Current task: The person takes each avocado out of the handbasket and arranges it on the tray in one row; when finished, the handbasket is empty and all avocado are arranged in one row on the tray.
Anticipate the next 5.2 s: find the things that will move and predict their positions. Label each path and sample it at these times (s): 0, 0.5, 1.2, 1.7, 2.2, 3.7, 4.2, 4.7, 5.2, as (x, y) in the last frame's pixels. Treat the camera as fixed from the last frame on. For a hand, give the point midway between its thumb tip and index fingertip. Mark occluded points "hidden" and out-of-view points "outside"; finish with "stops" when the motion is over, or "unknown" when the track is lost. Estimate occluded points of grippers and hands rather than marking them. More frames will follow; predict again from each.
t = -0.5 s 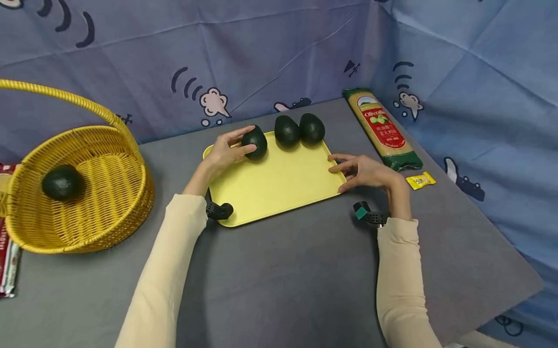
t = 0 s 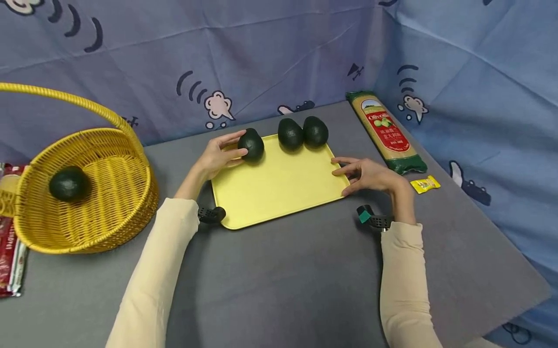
dark green avocado: (251, 145) (267, 141) stops
dark green avocado: (70, 184) (70, 184) (70, 184) (70, 184) hidden hidden hidden hidden (84, 162)
left hand: (257, 142) (272, 137) (260, 133) (215, 149) (112, 159) unknown

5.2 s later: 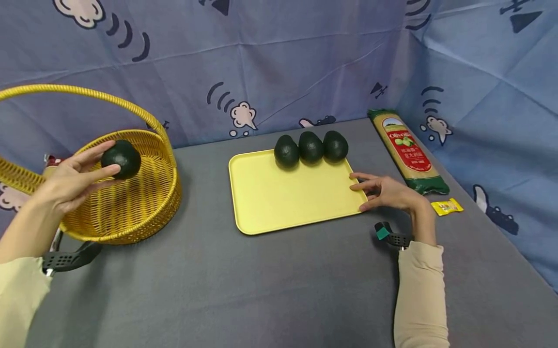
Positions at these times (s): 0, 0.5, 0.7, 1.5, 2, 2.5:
dark green avocado: (121, 159) (148, 170) (177, 173) (252, 161) (250, 159) (262, 155)
left hand: (128, 155) (150, 171) (182, 174) (263, 158) (259, 159) (269, 155)

